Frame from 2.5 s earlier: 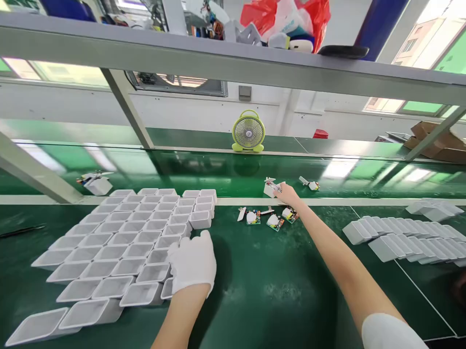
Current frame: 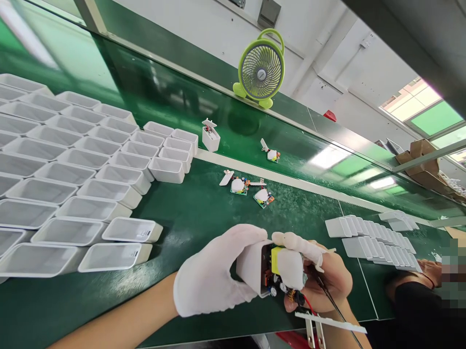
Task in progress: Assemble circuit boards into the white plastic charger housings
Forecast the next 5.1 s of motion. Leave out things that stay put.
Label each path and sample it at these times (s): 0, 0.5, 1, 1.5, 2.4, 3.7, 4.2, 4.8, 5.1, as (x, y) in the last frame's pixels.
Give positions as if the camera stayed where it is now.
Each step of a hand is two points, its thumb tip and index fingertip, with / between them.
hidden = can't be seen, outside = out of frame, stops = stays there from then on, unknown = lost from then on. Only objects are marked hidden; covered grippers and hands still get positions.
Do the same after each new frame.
white charger housing: (253, 267) (251, 267) (251, 268) (253, 267) (256, 265) (278, 285) (250, 232) (250, 238) (248, 237)
circuit board with plug cap: hidden (283, 268) (283, 268) (282, 268) (279, 266) (270, 292) hidden hidden hidden
black tweezers: hidden (328, 301) (329, 303) (328, 305) (324, 302) hidden (325, 233) (313, 276) (311, 286)
left hand: (258, 281)/(268, 237) (257, 280)/(268, 238) (256, 282)/(269, 240) (258, 284)/(268, 240) (261, 282)/(266, 238) (256, 267)/(267, 264) (256, 247)/(244, 241) (258, 252)/(251, 246) (257, 249)/(247, 245)

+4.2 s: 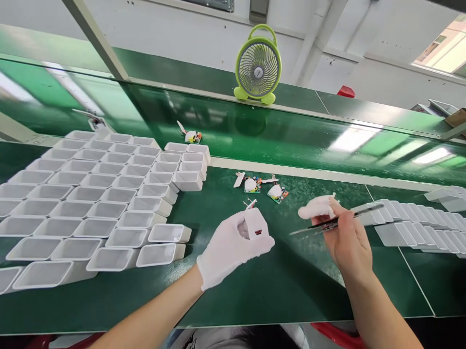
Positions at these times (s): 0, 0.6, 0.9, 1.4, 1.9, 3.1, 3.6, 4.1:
white charger housing: (254, 225) (258, 231) (255, 230) (255, 231) (274, 267) (312, 177) (298, 157) (298, 157)
white charger housing: (160, 254) (160, 254) (160, 254) (160, 254) (160, 254) (160, 254) (189, 259) (255, 233)
circuit board with plug cap: (277, 192) (277, 192) (277, 192) (277, 192) (277, 192) (277, 192) (277, 193) (278, 214)
black tweezers: (337, 220) (329, 264) (327, 274) (331, 261) hidden (312, 179) (287, 194) (288, 212)
left hand: (270, 240)/(259, 236) (274, 245)/(268, 241) (274, 242)/(264, 240) (274, 245)/(263, 239) (279, 284)/(283, 246) (197, 226)/(189, 228) (200, 264)/(203, 271) (261, 245)/(253, 222)
right hand: (342, 208)/(311, 216) (287, 246)/(287, 252) (283, 245)/(287, 259) (291, 247)/(291, 250) unknown

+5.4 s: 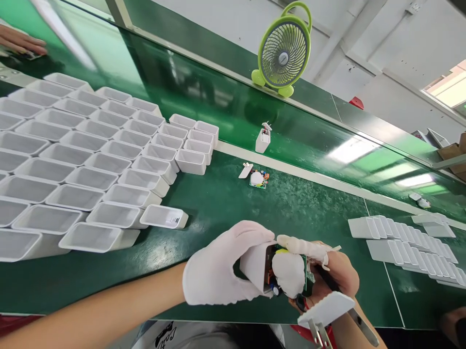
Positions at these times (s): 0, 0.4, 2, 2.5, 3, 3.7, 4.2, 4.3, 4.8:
white charger housing: (255, 266) (255, 263) (266, 278) (248, 231) (246, 230) (246, 233) (260, 280) (262, 251) (305, 157)
circuit board with plug cap: hidden (283, 269) (270, 294) hidden hidden hidden hidden hidden hidden
black tweezers: hidden (340, 305) (319, 296) (324, 227) (317, 295) (308, 287) hidden hidden hidden
left hand: (269, 282)/(279, 238) (270, 282)/(276, 237) (266, 268)/(268, 275) (265, 252)/(259, 231) (264, 247)/(249, 240) (266, 247)/(248, 237) (264, 312)/(274, 242) (258, 267)/(263, 219) (202, 211)/(188, 216)

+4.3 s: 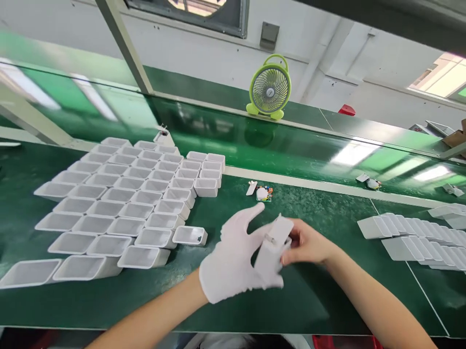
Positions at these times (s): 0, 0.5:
white charger housing: (272, 252) (299, 169)
left hand: (272, 271)/(270, 227) (218, 227)/(208, 233)
right hand: (282, 253)/(271, 237) (289, 179)/(293, 176)

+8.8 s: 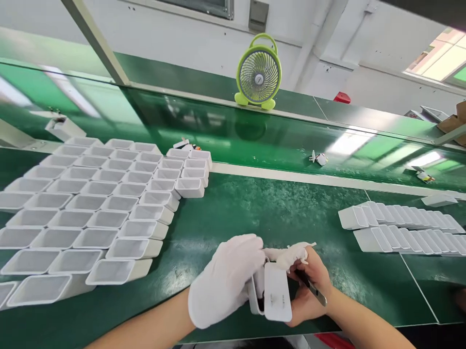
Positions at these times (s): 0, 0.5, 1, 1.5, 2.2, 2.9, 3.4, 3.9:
white charger housing: (258, 289) (253, 265) (245, 231) (237, 229) (241, 236) (241, 236) (247, 243) (255, 281)
circuit board with plug cap: (320, 159) (320, 159) (307, 154) (277, 195) stops
black tweezers: hidden hidden hidden (282, 192) (307, 266) (303, 289) (306, 288) (285, 262)
left hand: (252, 271)/(264, 260) (265, 274)/(260, 245) (261, 252)/(250, 232) (257, 241)/(244, 235) (257, 246)/(240, 242) (255, 248)/(238, 242) (261, 255)/(247, 249) (266, 326)/(263, 244)

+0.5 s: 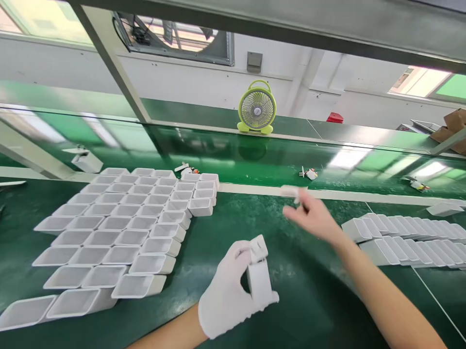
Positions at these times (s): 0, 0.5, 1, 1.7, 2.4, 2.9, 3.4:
white charger housing: (258, 276) (250, 244) (243, 242) (246, 250) (247, 250) (253, 256) (261, 290)
circuit board with plug cap: (310, 174) (304, 170) (278, 209) stops
black tweezers: hidden hidden (282, 206) (305, 268) (303, 292) (305, 289) (287, 270)
left hand: (271, 285)/(264, 256) (266, 263)/(255, 245) (261, 252)/(250, 247) (262, 258)/(246, 256) (261, 261)/(244, 256) (266, 267)/(253, 262) (274, 338)/(266, 254)
right hand: (284, 212)/(285, 194) (298, 166)/(301, 163) (278, 212)/(281, 208) (275, 261)/(272, 261) (273, 269)/(265, 278) (280, 274)/(270, 277) (267, 304)/(267, 277)

